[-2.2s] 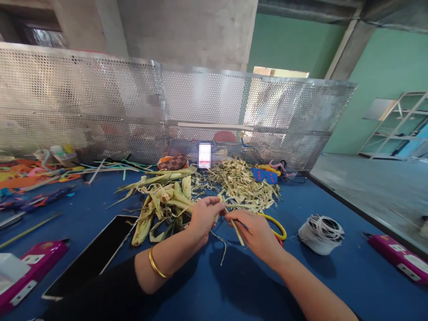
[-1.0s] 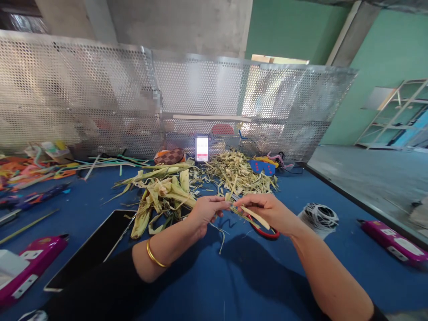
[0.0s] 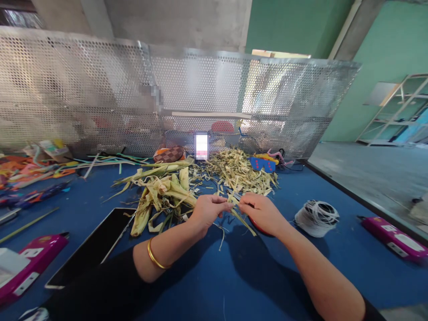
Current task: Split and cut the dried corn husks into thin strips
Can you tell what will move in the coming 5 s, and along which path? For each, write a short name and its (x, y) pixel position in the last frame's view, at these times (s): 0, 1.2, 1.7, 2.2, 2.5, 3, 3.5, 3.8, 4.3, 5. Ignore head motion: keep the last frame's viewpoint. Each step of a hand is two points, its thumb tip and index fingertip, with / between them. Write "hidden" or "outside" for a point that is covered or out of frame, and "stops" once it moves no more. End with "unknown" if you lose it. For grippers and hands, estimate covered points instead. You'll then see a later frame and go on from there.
thin corn husk strips tied with string: (233, 207) (236, 215) (241, 223) (248, 228) (244, 220) (238, 212) (224, 197) (223, 196) (223, 205) (226, 196)
left hand: (239, 204)/(231, 206) (237, 217)/(233, 221) (243, 228)/(241, 232) (253, 236)/(251, 237) (250, 222)/(245, 228) (244, 214)/(236, 222) (235, 199)/(230, 203) (236, 200)/(231, 201) (231, 191)/(228, 197) (230, 186)/(229, 196)
right hand: (240, 205)/(245, 215) (235, 205)/(235, 211) (240, 199)/(240, 205) (246, 189)/(248, 193) (251, 184)/(250, 186) (238, 195)/(239, 202) (225, 218)/(217, 213) (226, 212)/(222, 213) (227, 222)/(219, 225) (235, 200)/(235, 201)

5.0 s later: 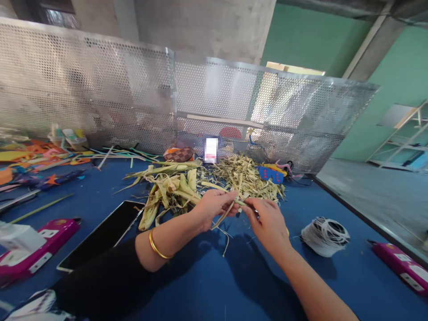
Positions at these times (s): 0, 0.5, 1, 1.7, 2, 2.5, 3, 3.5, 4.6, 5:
thin corn husk strips tied with string: (236, 202) (239, 207) (242, 209) (245, 215) (245, 212) (247, 225) (247, 218) (235, 209) (236, 201) (238, 205)
left hand: (242, 192)/(239, 202) (242, 198)/(237, 204) (246, 202)/(236, 207) (249, 212)/(243, 218) (249, 206)/(240, 221) (252, 223)/(241, 237) (251, 211)/(250, 223) (246, 204)/(241, 206) (238, 197)/(237, 202) (238, 203)/(242, 198)
right hand: (244, 207)/(244, 208) (244, 211)/(246, 224) (243, 213)/(246, 227) (252, 200)/(250, 207) (250, 200)/(250, 210) (242, 209)/(246, 220) (263, 196)/(256, 193) (232, 226)/(228, 225) (251, 203)/(246, 199) (247, 199)/(245, 207)

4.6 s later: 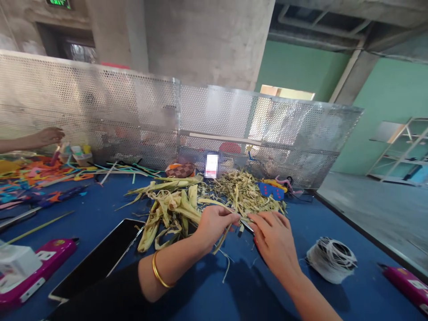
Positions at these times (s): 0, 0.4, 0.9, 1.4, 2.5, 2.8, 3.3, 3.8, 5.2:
thin corn husk strips tied with string: (238, 219) (240, 224) (237, 213) (248, 222) (246, 232) (246, 236) (247, 238) (249, 250) (240, 225)
left hand: (240, 215)/(239, 221) (240, 221)/(244, 216) (221, 208)/(224, 205) (245, 222)/(242, 230) (252, 231)/(246, 237) (252, 233)/(245, 242) (251, 236)/(249, 245) (256, 242)/(251, 263) (240, 224)/(246, 229)
right hand: (253, 222)/(248, 218) (249, 218)/(247, 226) (270, 209)/(268, 212) (255, 217)/(254, 223) (250, 218)/(253, 230) (249, 221)/(255, 235) (259, 216)/(260, 222) (259, 217)/(257, 214) (248, 228)/(245, 229)

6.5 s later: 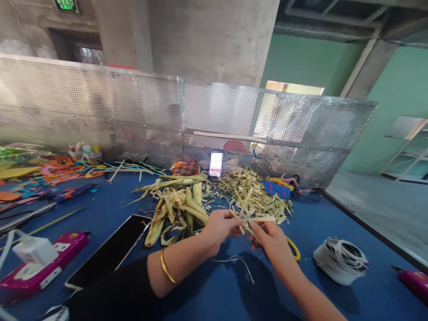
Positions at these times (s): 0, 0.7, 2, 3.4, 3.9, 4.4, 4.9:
thin corn husk strips tied with string: (244, 222) (250, 225) (249, 223) (250, 238) (259, 255) (258, 251) (244, 227)
left hand: (246, 221)/(243, 221) (250, 232)/(251, 235) (252, 222)/(245, 226) (247, 243)/(243, 252) (258, 265)/(253, 267) (264, 258)/(252, 264) (250, 231)/(247, 238)
right hand: (247, 221)/(248, 228) (261, 222)/(250, 221) (265, 216)/(260, 216) (251, 229)/(251, 237) (259, 218)/(258, 226) (258, 217)/(256, 224) (256, 221)/(252, 222)

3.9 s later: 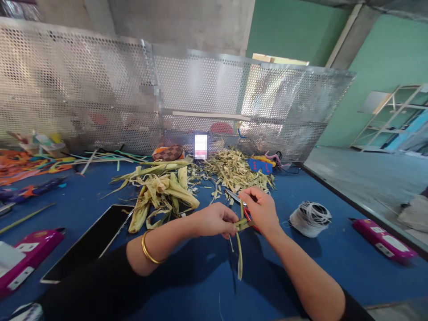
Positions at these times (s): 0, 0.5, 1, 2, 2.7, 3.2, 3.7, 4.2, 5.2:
thin corn husk strips tied with string: (240, 225) (239, 222) (227, 202) (220, 200) (222, 189) (228, 199) (233, 209) (234, 214) (224, 199)
left hand: (239, 234)/(235, 236) (244, 226)/(234, 233) (232, 205)/(229, 212) (230, 191)/(226, 199) (224, 185)/(224, 193) (231, 192)/(224, 199) (242, 205)/(233, 216) (240, 217)/(227, 225) (232, 196)/(228, 200)
right hand: (241, 193)/(240, 200) (240, 192)/(238, 199) (238, 195)/(235, 197) (222, 222)/(215, 218) (232, 199)/(233, 192) (232, 199)/(235, 213) (233, 195)/(238, 204) (236, 195)/(235, 192) (227, 214)/(218, 211)

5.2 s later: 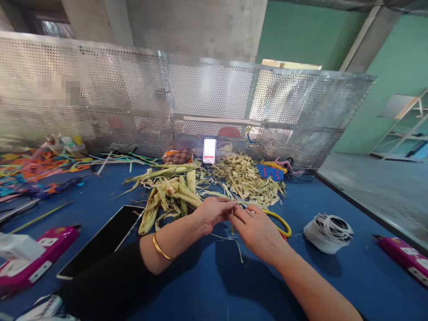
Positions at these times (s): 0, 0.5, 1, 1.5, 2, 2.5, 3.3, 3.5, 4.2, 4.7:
thin corn husk strips tied with string: (233, 206) (233, 213) (236, 199) (235, 210) (240, 217) (239, 217) (233, 203) (238, 212) (230, 207) (230, 207)
left hand: (242, 203)/(237, 207) (243, 207)/(240, 210) (236, 192)/(235, 201) (240, 204)/(237, 210) (246, 217)/(241, 223) (244, 221)/(237, 229) (232, 197)/(231, 205) (238, 206)/(236, 218) (241, 202)/(238, 206) (236, 197)/(234, 198)
right hand: (236, 222)/(227, 218) (232, 230)/(224, 232) (242, 208)/(245, 214) (237, 213)/(241, 230) (242, 202)/(246, 214) (241, 202)/(244, 214) (244, 204)/(241, 210) (246, 202)/(242, 198) (234, 219)/(222, 211) (233, 219)/(225, 216)

